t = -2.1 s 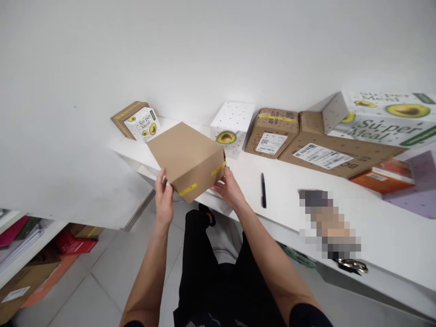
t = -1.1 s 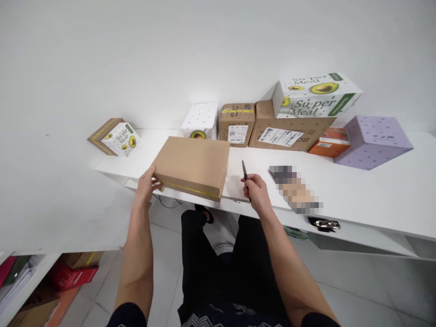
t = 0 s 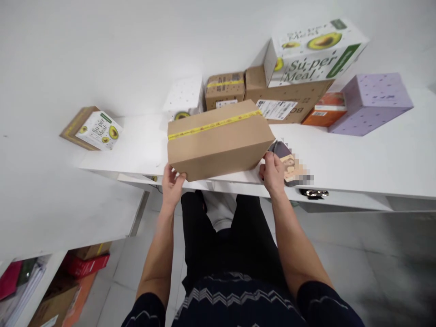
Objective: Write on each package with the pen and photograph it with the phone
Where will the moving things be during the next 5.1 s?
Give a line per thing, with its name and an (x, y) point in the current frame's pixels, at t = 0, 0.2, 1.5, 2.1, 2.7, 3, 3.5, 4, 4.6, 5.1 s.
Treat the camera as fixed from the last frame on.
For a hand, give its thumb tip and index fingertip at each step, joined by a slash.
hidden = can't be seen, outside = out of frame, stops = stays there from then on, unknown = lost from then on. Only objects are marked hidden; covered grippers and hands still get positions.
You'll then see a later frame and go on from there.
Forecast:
large cardboard box with yellow tape: (218, 141) (220, 141) (225, 149) (216, 144) (205, 150) (203, 150) (196, 151) (201, 148) stops
black pen: (270, 153) (272, 156) (278, 157) (265, 157) (290, 166) (322, 179) (236, 131) (224, 125) (226, 117) (226, 117)
left hand: (180, 175)/(172, 164) (182, 194)/(182, 191) (216, 247)/(211, 241) (163, 165)/(163, 154) (163, 159)/(164, 153) (164, 159)/(169, 151) (166, 160)/(169, 147) (191, 153)/(188, 141) stops
right hand: (269, 152)/(259, 156) (267, 152)/(262, 157) (267, 154)/(270, 161) (258, 155)/(256, 163) (282, 163)/(275, 159) (320, 170)/(329, 148) (222, 115)/(217, 119) (210, 120)/(208, 121) (212, 117)/(214, 127) (212, 119)/(214, 128)

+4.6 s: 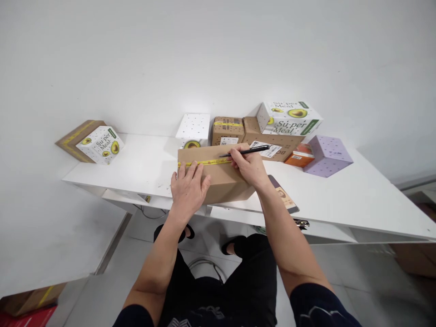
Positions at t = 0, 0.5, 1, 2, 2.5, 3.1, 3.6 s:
large cardboard box with yellow tape: (216, 174) (215, 173) (216, 174) (219, 172) (220, 174) (219, 172) (227, 172)
black pen: (246, 152) (245, 152) (248, 151) (250, 198) stops
smartphone with patterned case: (283, 195) (283, 195) (283, 195) (275, 191) (280, 191) (244, 204) (218, 191)
left hand: (209, 177)/(205, 165) (208, 176)/(203, 165) (207, 176)/(202, 164) (207, 176)/(202, 164) (207, 176)/(202, 164) (206, 177)/(202, 164) (199, 181)/(203, 166)
right hand: (231, 149)/(230, 157) (230, 150)/(229, 158) (234, 147)/(231, 155) (265, 196)/(283, 186) (276, 194)/(286, 189) (263, 196)/(225, 195) (233, 181)/(202, 182)

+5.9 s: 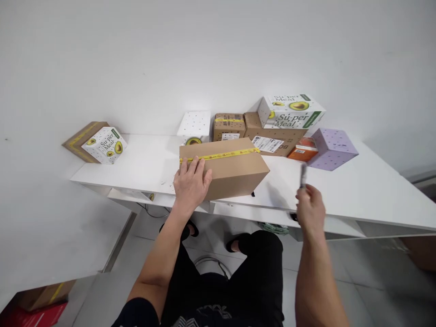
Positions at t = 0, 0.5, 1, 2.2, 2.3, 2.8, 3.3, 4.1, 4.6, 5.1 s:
large cardboard box with yellow tape: (223, 169) (223, 170) (218, 167) (211, 178) (211, 179) (300, 174) outside (376, 113) (354, 120) (354, 120)
smartphone with patterned case: (302, 182) (277, 185) (283, 191) stops
left hand: (208, 171)/(204, 159) (207, 172)/(201, 156) (195, 195)/(187, 186) (181, 195)/(177, 188) (180, 195)/(175, 188) (220, 194)/(217, 175) (347, 168)/(339, 141) (226, 210)/(229, 199) (115, 160)/(96, 156) (116, 151)/(100, 145)
right hand: (298, 189)/(298, 184) (270, 189)/(280, 182) (243, 189)/(248, 175) (246, 214)/(256, 180) (241, 214)/(252, 181) (290, 217)/(293, 204) outside (334, 160)/(354, 151) (206, 188)/(203, 187) (202, 190)/(199, 190)

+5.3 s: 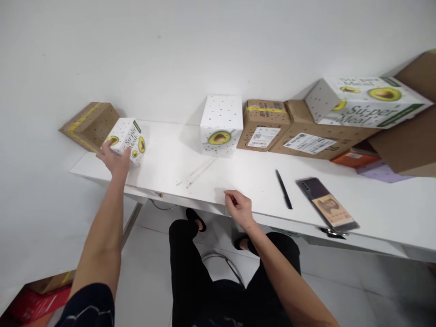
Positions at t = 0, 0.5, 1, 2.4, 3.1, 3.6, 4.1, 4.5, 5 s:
black pen: (284, 189) (284, 189) (275, 182) (284, 181) (290, 188) (290, 187) (306, 196) (314, 197) (281, 180)
small white Super Meal avocado box: (126, 142) (214, 181) (224, 180) (246, 197) (244, 183) (243, 181) (248, 184) (257, 188) (249, 186)
left hand: (129, 150)/(112, 141) (204, 199)/(193, 179) (218, 205)/(188, 176) (226, 215)/(226, 198) (232, 204)/(214, 179) (229, 192)/(215, 175) (224, 181)/(225, 186) (236, 200)/(235, 192) (242, 204)/(244, 197)
right hand: (228, 196)/(224, 195) (268, 192)/(263, 186) (280, 191)/(277, 178) (287, 189)/(285, 178) (296, 196)/(286, 185) (293, 191)/(288, 184) (303, 190)/(306, 191) (313, 189)/(309, 190) (266, 180)/(264, 186)

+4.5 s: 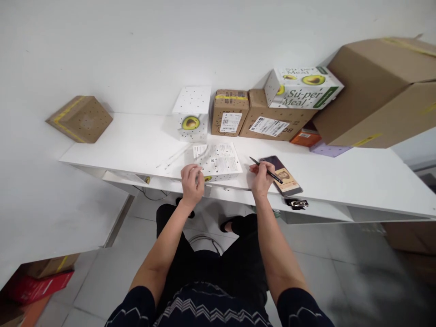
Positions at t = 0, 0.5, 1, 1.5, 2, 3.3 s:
black pen: (266, 170) (234, 154) (228, 158) (227, 158) (237, 156) (240, 171)
left hand: (201, 173)/(202, 168) (208, 178)/(211, 173) stops
right hand: (263, 162)/(262, 164) (221, 154)/(222, 159) (214, 160)/(215, 168) (213, 161)/(214, 168) (224, 155)/(223, 159) (269, 180)/(282, 170)

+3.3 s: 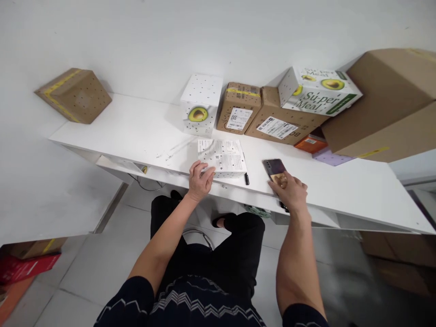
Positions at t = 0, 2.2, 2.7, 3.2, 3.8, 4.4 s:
smartphone with patterned case: (281, 177) (212, 183) (213, 183) (223, 183) (276, 175) (278, 180)
right hand: (270, 181)/(283, 173) (224, 176)/(201, 174) (224, 175)/(200, 172) (237, 176)/(213, 172) (272, 178)/(287, 168) (241, 166)/(239, 166)

